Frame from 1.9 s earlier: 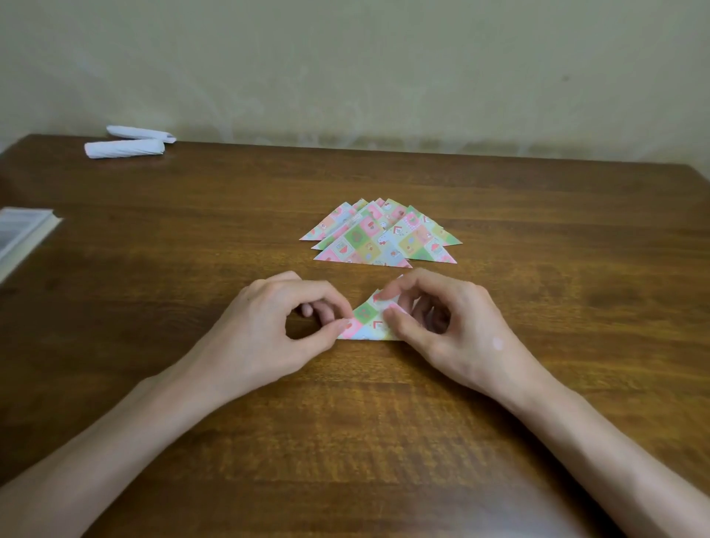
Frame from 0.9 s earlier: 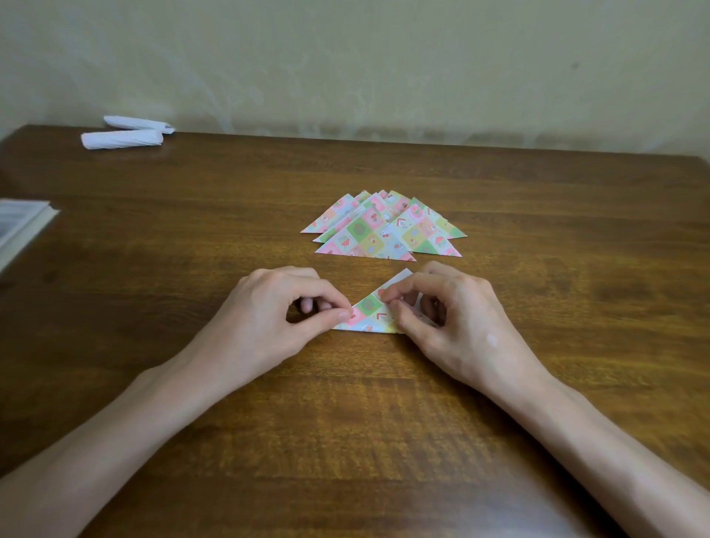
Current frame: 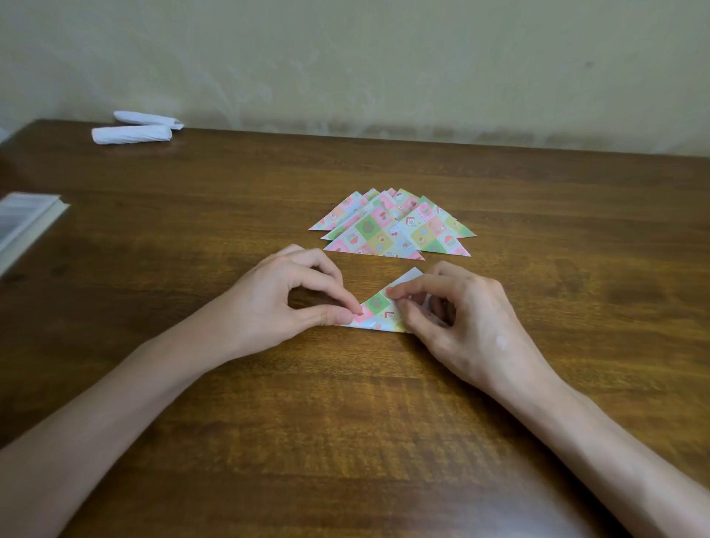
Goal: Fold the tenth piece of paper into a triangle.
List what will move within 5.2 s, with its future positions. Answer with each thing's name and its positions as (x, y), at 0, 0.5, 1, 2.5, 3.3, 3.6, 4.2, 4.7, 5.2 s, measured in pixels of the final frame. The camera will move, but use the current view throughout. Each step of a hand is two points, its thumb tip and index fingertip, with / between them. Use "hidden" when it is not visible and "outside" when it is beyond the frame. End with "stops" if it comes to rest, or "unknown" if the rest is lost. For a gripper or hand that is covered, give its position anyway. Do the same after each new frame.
left hand: (357, 318)/(368, 309) (359, 322)/(368, 309) (355, 313)/(367, 307) (363, 324)/(368, 309) (358, 324)/(366, 305) (361, 325)/(368, 307) (343, 329)/(364, 310) (346, 328)/(364, 309) (358, 326)/(364, 308)
right hand: (402, 304)/(391, 299) (406, 305)/(395, 302) (405, 304)/(384, 300) (374, 320)/(395, 310) (356, 318)/(396, 307) (354, 321)/(392, 305) (343, 328)/(389, 303) (347, 324)/(388, 303) (363, 324)/(386, 305)

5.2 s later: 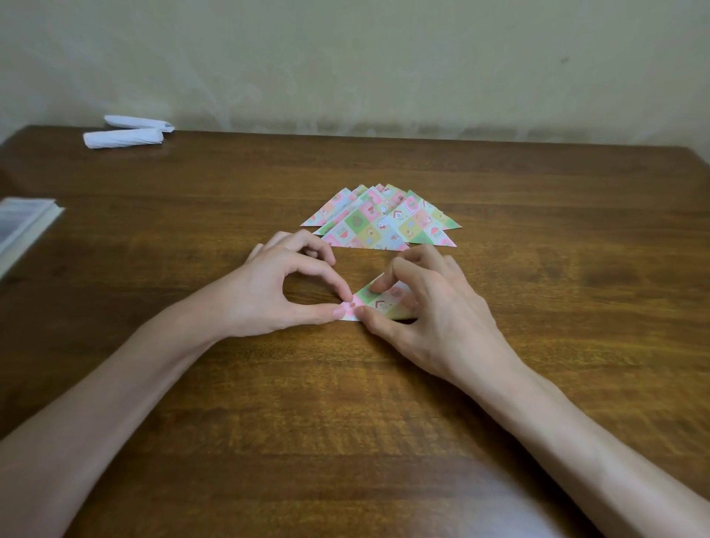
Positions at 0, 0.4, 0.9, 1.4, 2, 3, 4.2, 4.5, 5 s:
pastel patterned origami paper with white back: (386, 297) (387, 299) (383, 300) (372, 298) (375, 296) (377, 297) (367, 291) (374, 300) (372, 302)
left hand: (349, 314)/(354, 297) (366, 316)/(355, 298) (367, 316)/(359, 305) (357, 317)/(352, 309) (361, 310)/(362, 302) (350, 324)/(360, 298) (328, 281)/(344, 274) (347, 301)/(358, 285) (363, 321)/(367, 295)
right hand: (354, 312)/(376, 294) (367, 316)/(381, 300) (366, 318)/(371, 296) (361, 319)/(359, 255) (381, 309)/(388, 245) (413, 320)/(399, 241) (396, 318)/(385, 285) (386, 319)/(378, 294) (385, 356)/(369, 301)

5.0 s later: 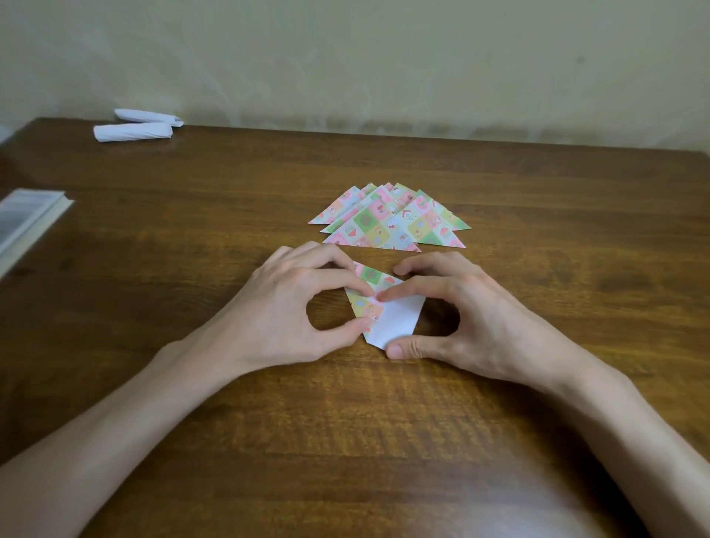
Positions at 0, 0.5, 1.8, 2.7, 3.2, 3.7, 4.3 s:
pastel patterned origami paper with white back: (380, 303) (375, 299) (379, 298) (375, 289) stops
left hand: (371, 322)/(375, 295) (367, 334)/(380, 298) (361, 337)/(367, 328) (344, 335)/(375, 328) (348, 345)/(388, 327) (347, 349)/(389, 334) (340, 344)/(383, 329)
right hand: (392, 357)/(377, 301) (383, 341)/(381, 301) (395, 336)/(399, 334) (389, 313)/(389, 310) (383, 310)/(387, 310) (385, 313)/(391, 306) (393, 319)/(388, 312)

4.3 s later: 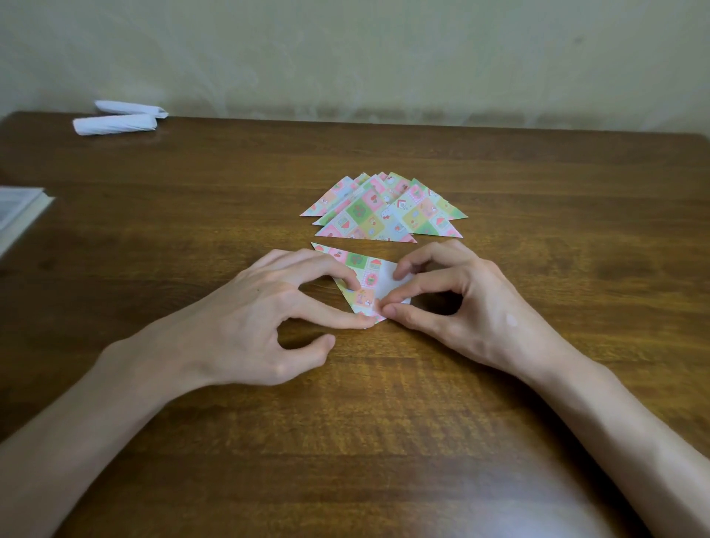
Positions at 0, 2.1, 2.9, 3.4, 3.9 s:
left hand: (335, 340)/(379, 323) (323, 340)/(365, 316) (341, 345)/(383, 326) (342, 346)/(385, 325) (341, 342)/(380, 329)
right hand: (389, 313)/(384, 305) (380, 313)/(376, 257) (398, 310)/(385, 256) (389, 307)/(388, 253) (389, 306)/(382, 251)

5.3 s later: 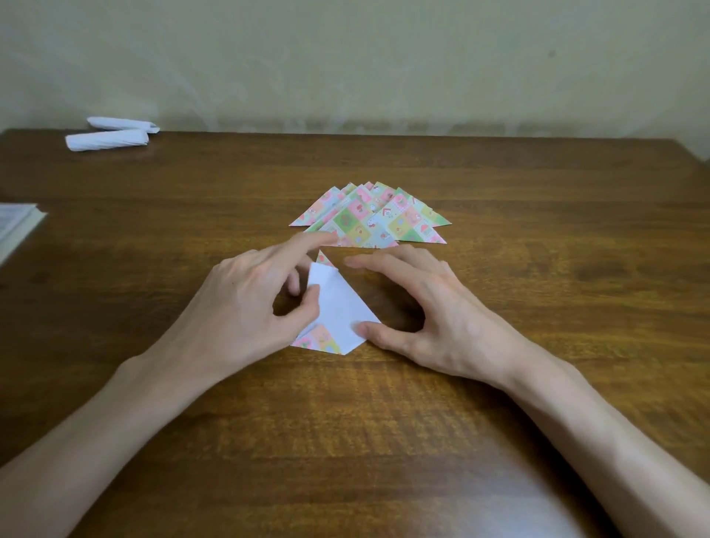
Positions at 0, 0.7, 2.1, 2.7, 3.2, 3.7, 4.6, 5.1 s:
pastel patterned origami paper with white back: (335, 312) (330, 307) (346, 297) (348, 293) (347, 295) (345, 293) (344, 290) (344, 282)
left hand: (317, 293)/(338, 244) (324, 347)/(324, 317) (333, 331)/(313, 329) (328, 307)/(308, 325) (328, 312)/(306, 318) (300, 290)/(305, 284) (331, 323)/(303, 291) (332, 317)/(307, 285)
right hand: (360, 327)/(351, 263) (347, 363)/(339, 313) (346, 312)/(340, 293) (341, 305)/(340, 273) (346, 307)/(340, 277) (344, 309)/(339, 286) (329, 319)/(336, 271) (328, 317)/(336, 268)

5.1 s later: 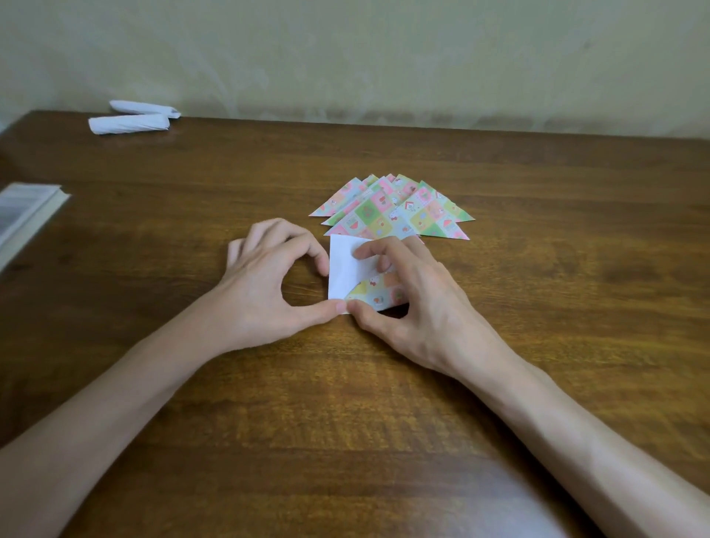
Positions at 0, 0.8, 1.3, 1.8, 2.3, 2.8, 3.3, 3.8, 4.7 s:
left hand: (352, 310)/(327, 276) (357, 306)/(330, 254) (361, 308)/(337, 244) (363, 307)/(340, 239) (366, 309)/(340, 239) (371, 303)/(338, 237) (368, 300)/(336, 234) (364, 307)/(338, 238) (363, 320)/(337, 239)
right hand: (347, 309)/(358, 260) (355, 307)/(364, 253) (368, 303)/(370, 252) (364, 302)/(372, 250) (379, 306)/(376, 243) (392, 304)/(376, 243) (404, 305)/(400, 205) (386, 296)/(402, 208) (376, 301)/(391, 212)

